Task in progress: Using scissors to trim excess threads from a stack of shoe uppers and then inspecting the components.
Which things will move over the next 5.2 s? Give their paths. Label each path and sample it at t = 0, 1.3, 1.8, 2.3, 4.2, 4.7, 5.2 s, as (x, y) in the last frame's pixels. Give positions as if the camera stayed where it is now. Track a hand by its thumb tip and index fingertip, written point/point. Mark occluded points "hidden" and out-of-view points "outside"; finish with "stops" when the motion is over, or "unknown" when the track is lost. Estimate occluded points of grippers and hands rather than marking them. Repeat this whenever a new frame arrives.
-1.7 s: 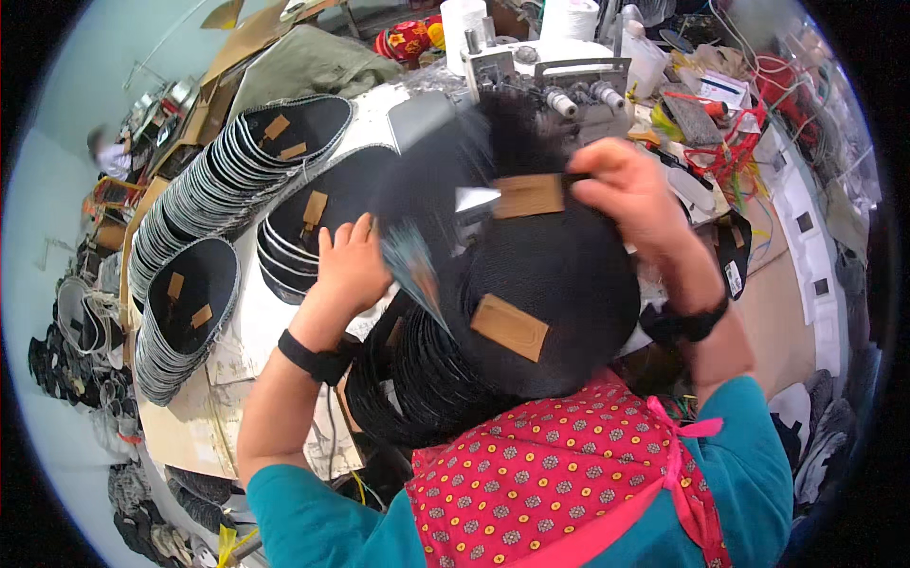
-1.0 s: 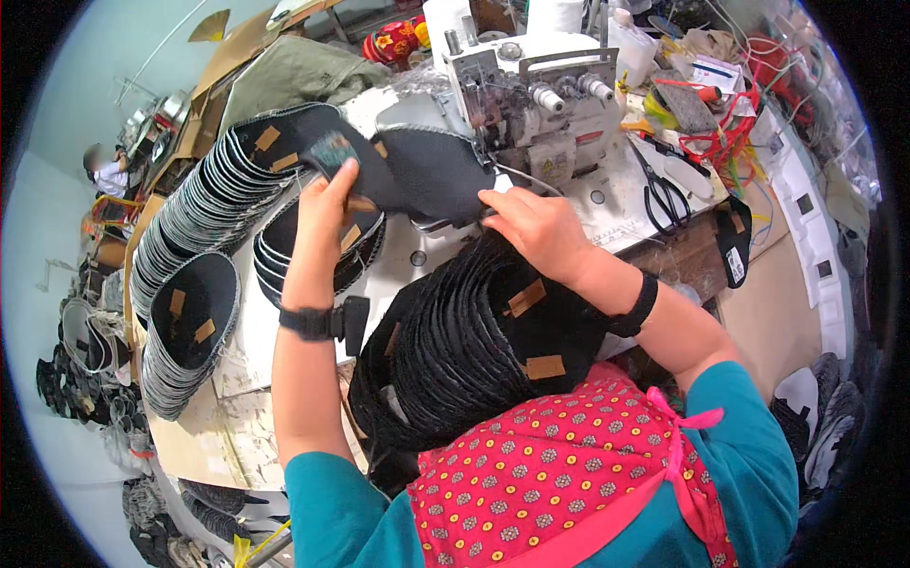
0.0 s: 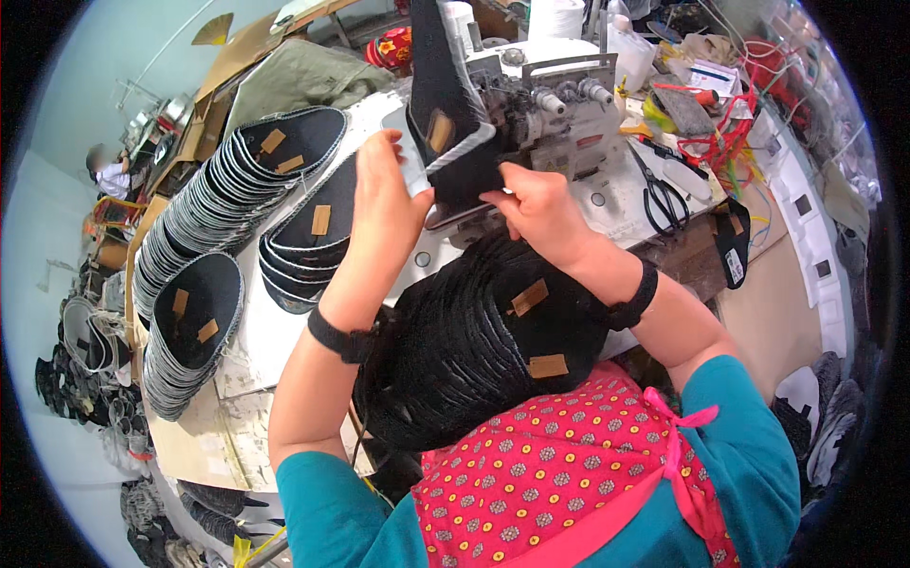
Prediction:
black shoe upper with tan tabs: (449, 128) (414, 203) (393, 121) (339, 204) (322, 206) stops
black shoe upper with tan tabs: (550, 321) (550, 321) (556, 324) (523, 248) (478, 212) (411, 158) (417, 184)
left hand: (424, 189)/(401, 136) (469, 252)/(465, 245) (404, 157)/(410, 120) (377, 261)/(370, 238) (431, 192)/(435, 176) (343, 148)/(359, 157) (460, 222)/(461, 238)
right hand: (489, 200)/(490, 189) (517, 205)/(519, 181) (557, 292)/(553, 267) (583, 185)/(585, 166) (517, 224)/(513, 205) (497, 221)/(494, 207) (526, 228)/(535, 213)

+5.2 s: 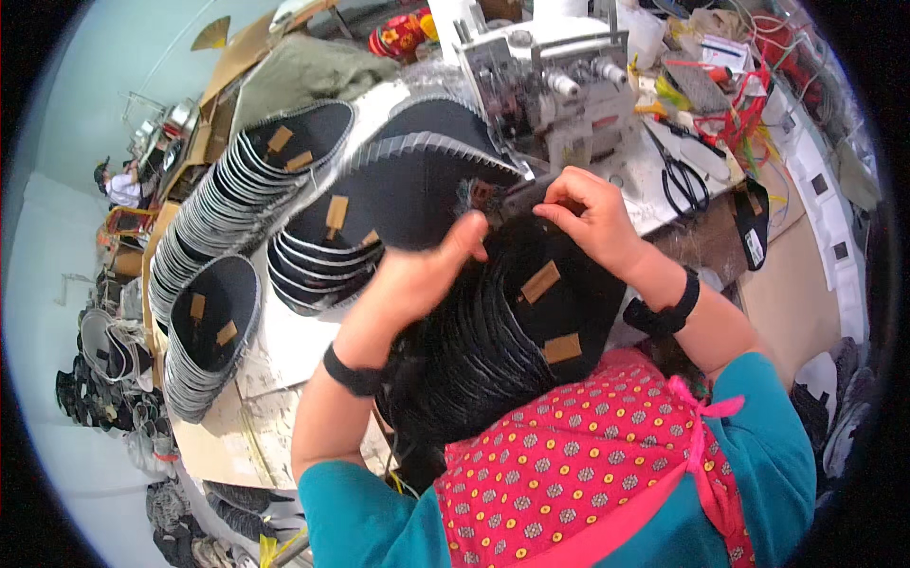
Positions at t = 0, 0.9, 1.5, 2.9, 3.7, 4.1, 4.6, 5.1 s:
black shoe upper with tan tabs: (427, 177) (351, 203) (319, 213) (319, 213) (319, 213) (319, 213) (319, 213) hidden
black shoe upper with tan tabs: (566, 301) (572, 229) (422, 149) (489, 179) (429, 189) (431, 144) (358, 135) (337, 204)
black shoe upper with tan tabs: hidden (555, 303) (555, 303) (555, 303) (555, 303) (555, 303) (564, 299) (542, 250)
left hand: (474, 213)/(477, 229) (376, 264)/(380, 242) (367, 143)/(370, 149) (442, 175)/(448, 159) (394, 204)/(401, 242) (443, 178)/(433, 180) (385, 163)/(402, 135) (395, 270)/(378, 231)
right hand: (543, 215)/(552, 199) (635, 170)/(653, 156) (503, 205)/(505, 190) (544, 208)/(531, 191) (524, 196)/(514, 170) (560, 224)/(569, 203) (576, 267)/(577, 238) (585, 174)/(579, 165)

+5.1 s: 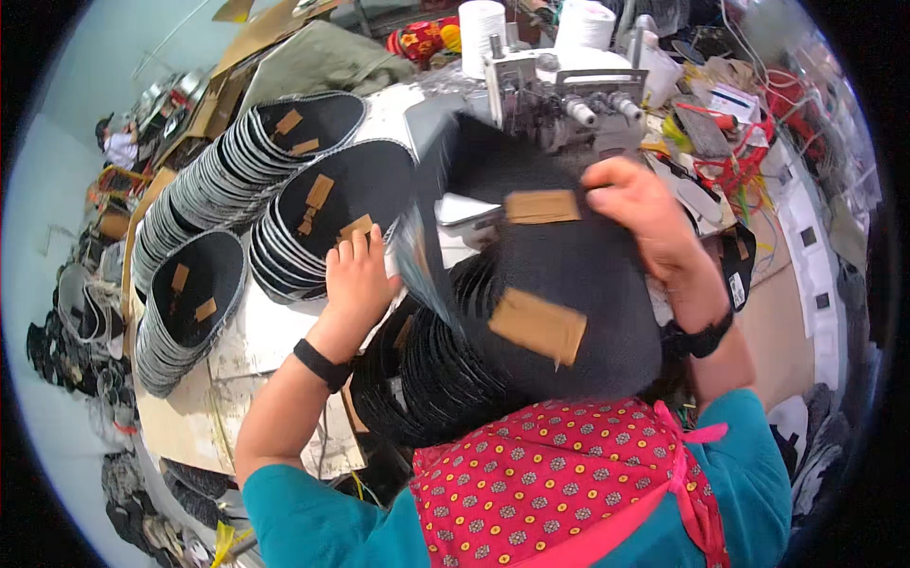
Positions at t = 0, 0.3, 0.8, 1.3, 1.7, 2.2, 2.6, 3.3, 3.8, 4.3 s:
black shoe upper with tan tabs: (547, 263) (484, 186) (449, 191) (480, 156) (499, 112) (470, 166) (448, 183) (444, 110) (358, 180) (323, 192)
black shoe upper with tan tabs: hidden (549, 312) (549, 312) (549, 312) (549, 312) (549, 312) (549, 312) (551, 316) (575, 257) (463, 163)
left hand: (388, 268)/(377, 227) (393, 151)/(420, 140) (411, 195)/(417, 231) (451, 241)/(475, 220) (461, 194)/(451, 138) (391, 138)/(417, 145) (388, 190)/(390, 219) (447, 146)/(452, 102) (393, 254)/(371, 215) (395, 136)/(407, 133)
right hand: (592, 198)/(587, 190) (531, 179)/(521, 178) (524, 219)/(525, 192) (535, 228)/(532, 216) (519, 213)/(524, 201) (540, 241)/(536, 230) (525, 214)/(525, 190) (544, 277)/(543, 250) (618, 205)/(629, 189) (517, 200)/(514, 193)

